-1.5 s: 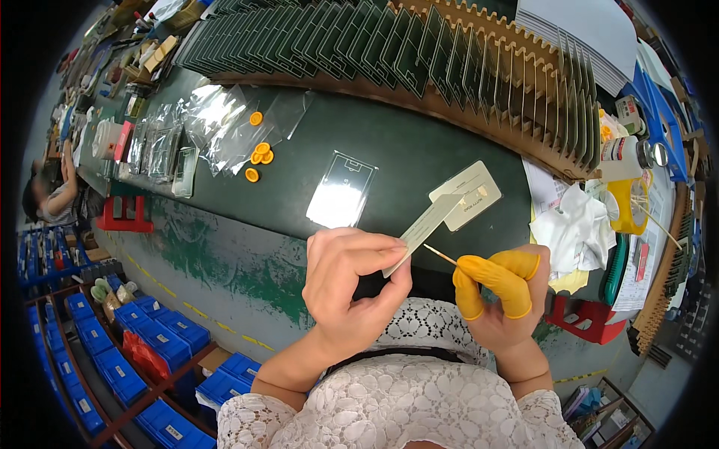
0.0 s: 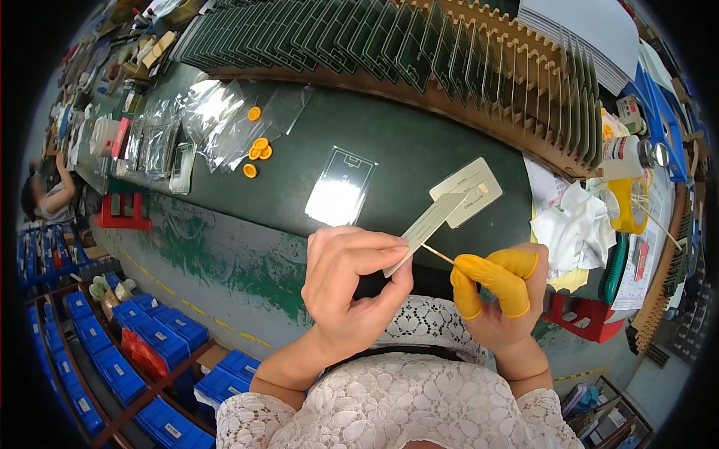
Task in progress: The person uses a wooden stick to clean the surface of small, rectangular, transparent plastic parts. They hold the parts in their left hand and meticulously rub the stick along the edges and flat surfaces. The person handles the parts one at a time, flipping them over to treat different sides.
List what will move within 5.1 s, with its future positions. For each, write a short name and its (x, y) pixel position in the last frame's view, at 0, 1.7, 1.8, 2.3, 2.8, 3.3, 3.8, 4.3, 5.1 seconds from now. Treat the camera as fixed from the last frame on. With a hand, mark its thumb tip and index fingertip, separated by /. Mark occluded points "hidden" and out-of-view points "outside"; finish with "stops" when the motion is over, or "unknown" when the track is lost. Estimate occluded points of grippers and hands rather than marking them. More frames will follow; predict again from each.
thin wooden stick: (442, 256) (436, 259) (441, 257) (437, 260) (444, 253) (432, 262) (422, 273) (430, 272) (429, 264)
right hand: (448, 274)/(460, 261) (444, 276)/(456, 260) (447, 274)/(460, 258) (444, 277)/(456, 260) (446, 274)/(458, 257) (438, 281)/(447, 264) (432, 288)/(440, 272) (435, 288)/(443, 274) (439, 281)/(448, 266)

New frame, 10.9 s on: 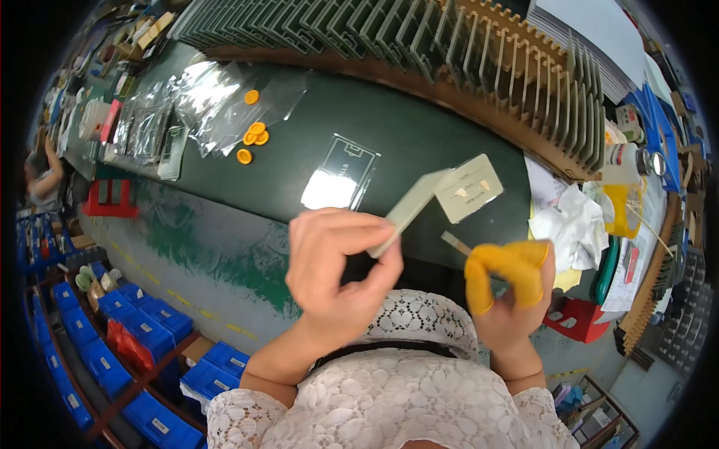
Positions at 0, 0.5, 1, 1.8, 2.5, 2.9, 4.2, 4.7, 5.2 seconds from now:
thin wooden stick: (461, 247) (480, 211) (479, 208) (421, 267) (422, 263) (421, 263) (424, 272) (426, 266) (424, 264)
left hand: (388, 237)/(385, 232) (374, 225)/(368, 225) (383, 231)/(377, 231) (398, 244)/(390, 239) (399, 245)/(392, 238) unknown
right hand: (461, 262)/(477, 250) (485, 225)/(496, 215) (485, 228)/(495, 219) (427, 284)/(440, 270) (427, 282)/(441, 266) (427, 282)/(441, 265) (429, 289)/(442, 271) (429, 283)/(445, 264) (429, 281)/(444, 262)

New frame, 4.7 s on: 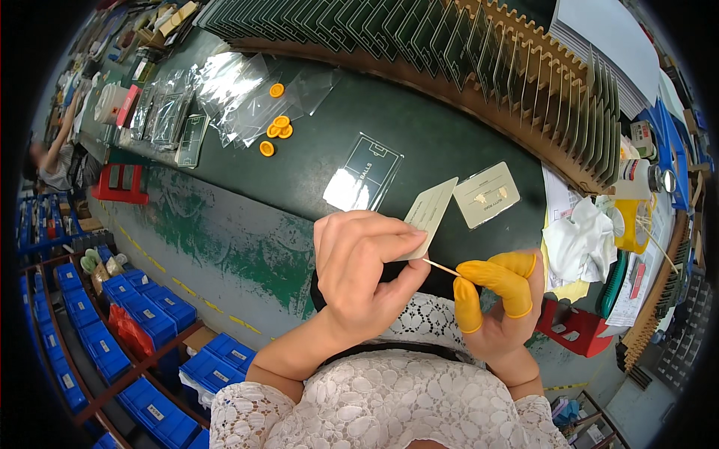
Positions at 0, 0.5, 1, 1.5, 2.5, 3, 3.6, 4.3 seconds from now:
thin beige rectangular card: (426, 219) (427, 219) hidden hidden (413, 207) (420, 206) (428, 214) (410, 226)
thin wooden stick: (444, 268) (442, 266) (441, 270) (444, 268) (495, 215) (494, 226) (441, 271) (453, 262)
right hand: (445, 285)/(464, 267) (445, 283)/(462, 264) (445, 288)/(458, 271) (447, 287)/(462, 270) (500, 232)/(511, 222) (499, 244)/(511, 233) (445, 286)/(464, 268) (457, 282)/(472, 265)

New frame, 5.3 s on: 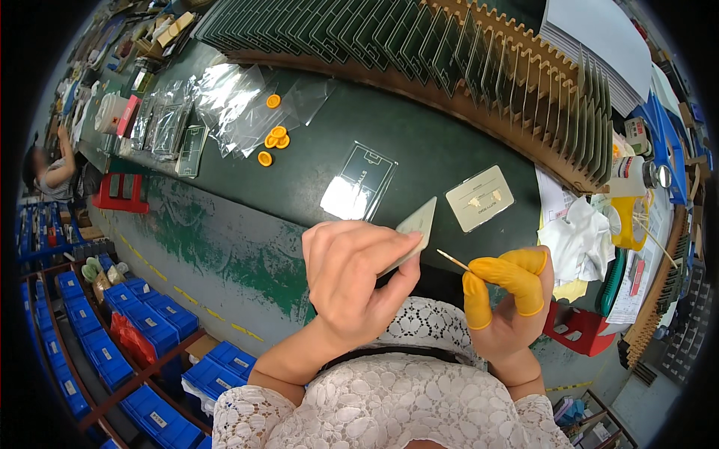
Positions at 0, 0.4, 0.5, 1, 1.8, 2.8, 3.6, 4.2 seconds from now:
thin beige rectangular card: (408, 236) (407, 235) (407, 236) (407, 233) (405, 241) (408, 241) (408, 240) (379, 229)
thin wooden stick: (456, 262) (450, 260) (450, 261) (445, 264) (453, 263) (455, 255) (456, 253) (503, 215)
left hand: (397, 245)/(407, 238) (396, 248)/(404, 244) (396, 248)/(404, 245) (407, 253)/(409, 243) (397, 250)/(410, 240) (404, 249)/(415, 240) (407, 250)/(415, 236) (385, 231)/(373, 227)
right hand: (456, 280)/(472, 264) (453, 279)/(471, 262) (452, 280)/(470, 262) (449, 283)/(466, 266) (455, 280)/(472, 264) (456, 273)/(474, 256) (459, 271)/(477, 256) (505, 234)/(520, 225)

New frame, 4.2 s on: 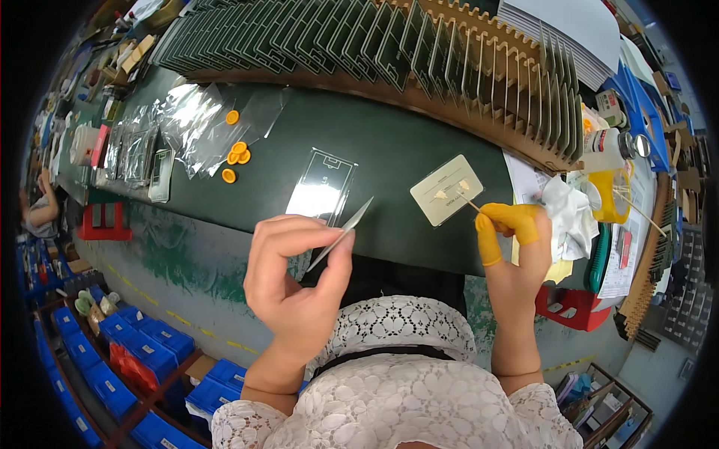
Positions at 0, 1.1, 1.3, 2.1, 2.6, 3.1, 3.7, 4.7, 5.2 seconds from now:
thin beige rectangular card: (340, 235) (376, 243) (378, 245) (379, 246) (379, 246) (378, 244) (365, 241) (379, 241) hidden
thin wooden stick: (472, 205) (429, 256) (425, 253) (424, 253) (424, 251) (414, 260) (458, 207) (418, 255) (420, 252)
left hand: (347, 236)/(333, 234) (378, 254)/(374, 247) (381, 254)/(377, 246) (377, 249)/(376, 250) (377, 250)/(376, 248) (377, 250)/(376, 248) (368, 238)/(359, 238) (377, 244)/(375, 246) unknown
right hand: (477, 223)/(490, 213) (433, 273)/(449, 258) (432, 272)/(444, 258) (432, 273)/(444, 255) (431, 271)/(441, 255) (427, 276)/(436, 261) (465, 223)/(476, 212) (428, 273)/(438, 258) unknown

